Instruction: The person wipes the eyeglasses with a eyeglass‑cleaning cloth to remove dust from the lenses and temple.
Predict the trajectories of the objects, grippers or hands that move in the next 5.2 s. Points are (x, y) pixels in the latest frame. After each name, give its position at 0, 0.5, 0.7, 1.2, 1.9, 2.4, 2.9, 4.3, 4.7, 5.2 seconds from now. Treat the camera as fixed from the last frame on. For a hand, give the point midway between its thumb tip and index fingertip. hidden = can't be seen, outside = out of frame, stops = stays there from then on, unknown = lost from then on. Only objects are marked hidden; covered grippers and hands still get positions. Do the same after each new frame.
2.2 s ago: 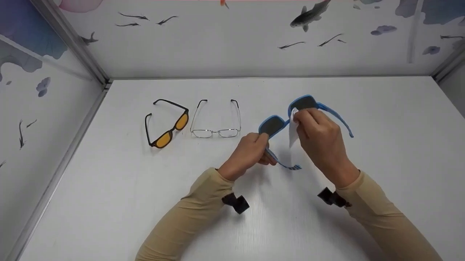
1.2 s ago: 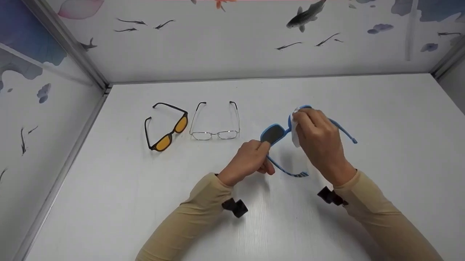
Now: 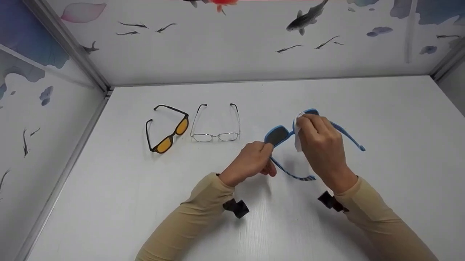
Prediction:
blue sunglasses: (292, 132) (294, 133) (291, 127) (286, 123) (292, 131) (288, 127) (283, 124) (269, 110) (269, 111) (283, 127)
white cleaning cloth: (298, 131) (304, 128) (296, 138) (299, 163) (282, 162) (292, 185) (296, 190) (305, 190) (294, 182) (279, 185)
left hand: (273, 155) (275, 156) (272, 152) (269, 150) (275, 160) (268, 154) (265, 152) (252, 140) (254, 143) (265, 155)
right hand: (303, 123) (309, 120) (301, 134) (303, 158) (288, 156) (294, 177) (298, 185) (306, 185) (296, 179) (279, 176)

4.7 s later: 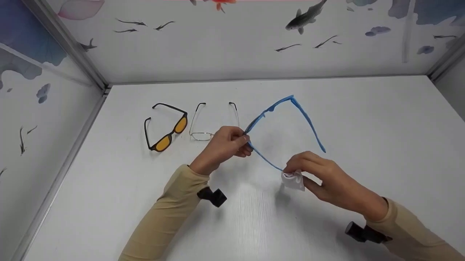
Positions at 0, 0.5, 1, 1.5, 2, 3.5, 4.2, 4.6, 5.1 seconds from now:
blue sunglasses: (268, 110) (281, 126) (291, 132) (284, 128) (289, 131) (258, 111) (269, 131) (278, 137) (275, 130)
white cleaning cloth: (293, 181) (278, 183) (268, 175) (285, 189) (286, 193) (326, 179) (310, 156) (311, 146) (313, 157)
left hand: (253, 142) (264, 153) (266, 159) (265, 154) (269, 156) (242, 136) (247, 150) (253, 153) (251, 146)
right hand: (294, 178) (277, 174) (269, 162) (287, 184) (281, 183) (337, 170) (322, 146) (323, 137) (319, 158)

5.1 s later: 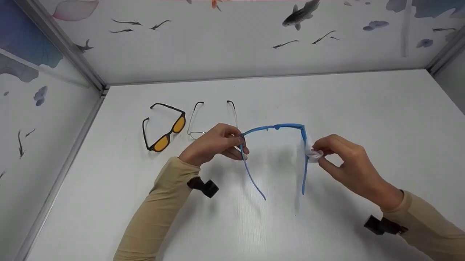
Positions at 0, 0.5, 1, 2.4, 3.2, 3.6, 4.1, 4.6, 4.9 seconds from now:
blue sunglasses: (272, 128) (265, 120) (274, 132) (263, 111) (277, 130) (273, 133) (267, 126) (272, 135) (275, 132)
white cleaning cloth: (311, 154) (308, 174) (308, 145) (299, 172) (301, 147) (298, 153) (291, 182) (296, 155) (295, 143)
left hand: (249, 145) (244, 139) (249, 147) (243, 130) (251, 146) (247, 144) (243, 139) (247, 147) (249, 146)
right hand: (318, 155) (311, 177) (318, 139) (309, 168) (314, 141) (313, 155) (310, 188) (308, 154) (312, 141)

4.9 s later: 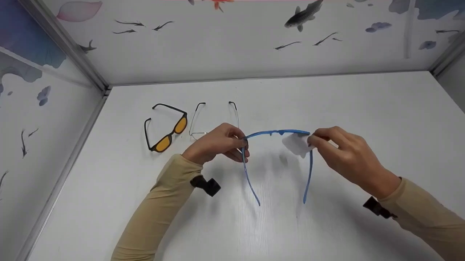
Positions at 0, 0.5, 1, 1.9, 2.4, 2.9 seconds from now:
blue sunglasses: (277, 133) (268, 116) (268, 94) (299, 142) (288, 150) (283, 149)
white cleaning cloth: (297, 144) (322, 125) (338, 126) (345, 130) (342, 132) (348, 132)
left hand: (250, 147) (246, 135) (246, 111) (270, 140) (265, 140) (259, 141)
right hand: (314, 142) (353, 125) (362, 124) (368, 128) (365, 129) (370, 125)

